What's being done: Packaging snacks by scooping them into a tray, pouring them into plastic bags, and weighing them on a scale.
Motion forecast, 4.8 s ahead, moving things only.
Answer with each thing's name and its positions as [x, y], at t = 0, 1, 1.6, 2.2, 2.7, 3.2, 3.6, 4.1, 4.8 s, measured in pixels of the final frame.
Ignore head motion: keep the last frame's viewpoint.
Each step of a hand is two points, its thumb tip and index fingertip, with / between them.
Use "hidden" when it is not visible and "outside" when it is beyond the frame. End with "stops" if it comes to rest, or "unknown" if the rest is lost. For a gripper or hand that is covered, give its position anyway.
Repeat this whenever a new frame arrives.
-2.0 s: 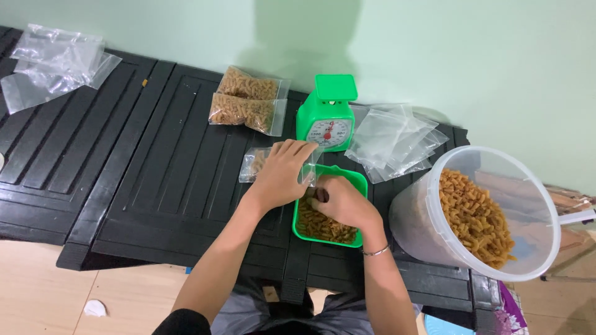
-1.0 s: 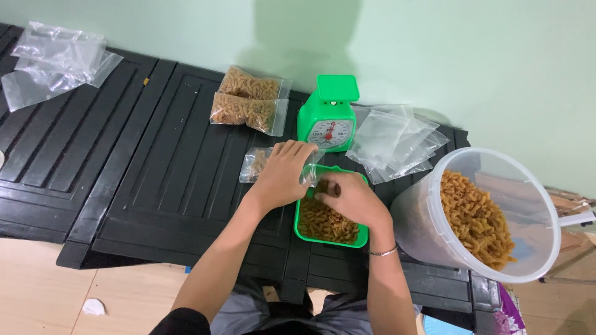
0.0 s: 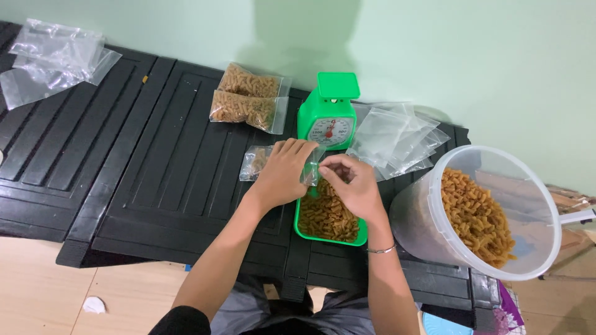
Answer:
partly filled clear plastic snack bag: [278, 165] [287, 154] [288, 157] [269, 148] [251, 132] [267, 150] [287, 167] [277, 141] [281, 161]
left hand: [299, 181]/[317, 148] [311, 159]/[307, 129] [313, 162]/[310, 131] [289, 135]/[272, 108] [272, 130]/[255, 103] [295, 144]/[292, 121] [307, 174]/[323, 146] [298, 143]/[283, 116] [308, 164]/[321, 142]
right hand: [322, 166]/[319, 164] [336, 160]/[330, 155] [315, 197]/[312, 194] [324, 181]/[319, 180] [324, 184]/[319, 180] [336, 162]/[330, 158] [338, 158]/[334, 157] [354, 155]/[348, 155] [348, 157]/[344, 155]

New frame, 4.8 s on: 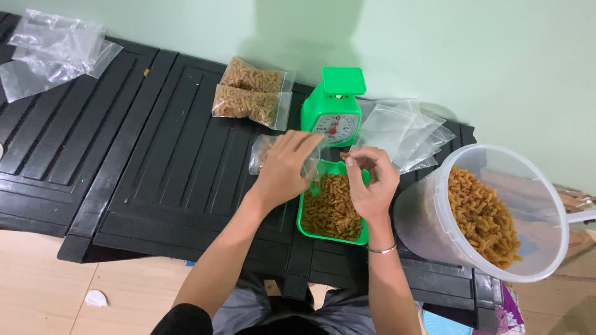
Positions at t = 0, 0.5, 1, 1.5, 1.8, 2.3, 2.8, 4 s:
partly filled clear plastic snack bag: [285, 157] [291, 163] [277, 148] [289, 154] [290, 166] [290, 166] [289, 166] [281, 165]
left hand: [312, 161]/[326, 139] [308, 178]/[327, 143] [291, 130]/[275, 108] [316, 154]/[315, 127] [314, 183]/[330, 149] [307, 183]/[331, 147] [300, 181]/[331, 148] [311, 171]/[320, 144]
right hand: [354, 154]/[350, 152] [333, 164]/[328, 164] [333, 174]/[323, 169] [318, 197]/[319, 198] [322, 196]/[329, 201] [344, 161]/[341, 158] [329, 170]/[315, 166] [320, 192]/[319, 190]

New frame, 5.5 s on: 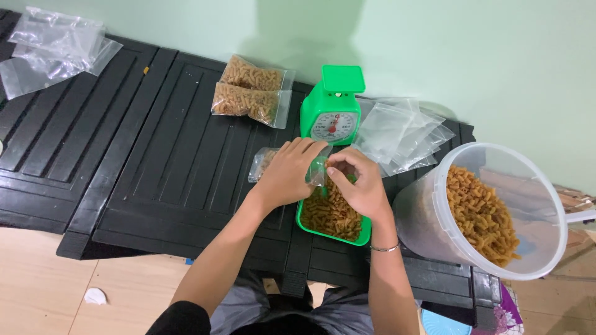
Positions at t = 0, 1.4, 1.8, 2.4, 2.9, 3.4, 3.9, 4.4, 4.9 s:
partly filled clear plastic snack bag: [288, 167] [288, 166] [288, 166] [292, 157] [282, 152] [287, 165] stops
left hand: [305, 182]/[327, 146] [306, 183]/[327, 147] [311, 180]/[327, 146] [315, 152]/[315, 125] [314, 153]/[321, 128] [310, 179]/[328, 148] [308, 182]/[328, 149] [295, 181]/[328, 149] [313, 180]/[328, 148]
right hand: [332, 165]/[325, 163] [334, 158]/[338, 176] [339, 156]/[360, 180] [356, 167]/[347, 167] [351, 176]/[337, 173] [323, 188]/[320, 179] [339, 160]/[340, 156] [331, 162]/[325, 165] [323, 195]/[329, 198]

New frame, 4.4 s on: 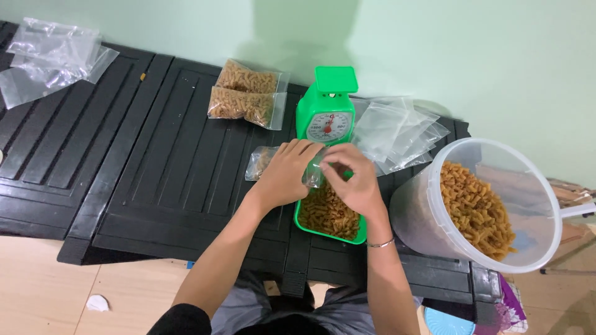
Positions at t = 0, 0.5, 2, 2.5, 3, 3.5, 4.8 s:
left hand: [291, 181]/[323, 148] [309, 179]/[323, 147] [300, 183]/[324, 148] [308, 176]/[324, 147] [308, 180]/[324, 148] [300, 182]/[323, 149] [309, 178]/[324, 148]
right hand: [326, 161]/[320, 164] [319, 194]/[325, 197] [323, 161]/[320, 167] [323, 182]/[322, 179] [335, 172]/[334, 167] [333, 163]/[328, 157] [316, 205]/[319, 199]

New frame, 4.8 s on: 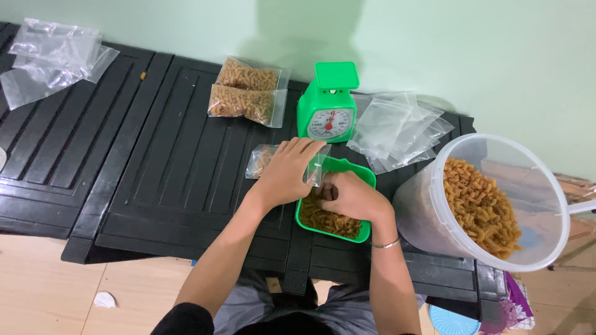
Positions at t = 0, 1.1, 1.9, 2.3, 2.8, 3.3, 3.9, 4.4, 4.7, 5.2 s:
right hand: [317, 203]/[321, 197] [332, 154]/[328, 149] [324, 187]/[320, 181] [314, 202]/[323, 199] [317, 201]/[329, 202] [336, 164]/[333, 161] [329, 164]/[330, 172] [341, 167]/[336, 181] [314, 203]/[319, 197] [342, 155]/[340, 159]

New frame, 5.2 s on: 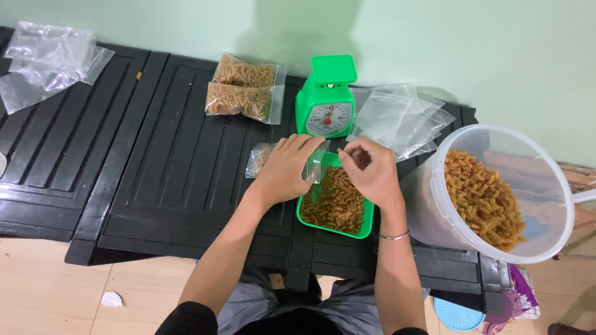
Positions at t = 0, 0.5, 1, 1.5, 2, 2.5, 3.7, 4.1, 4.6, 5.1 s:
right hand: [342, 151]/[341, 155] [339, 153]/[330, 149] [326, 189]/[323, 189] [334, 157]/[332, 151] [331, 159]/[326, 154] [338, 159]/[333, 155] [339, 155]/[336, 149] [333, 154]/[325, 155] [310, 193]/[325, 195] [338, 167]/[333, 162]

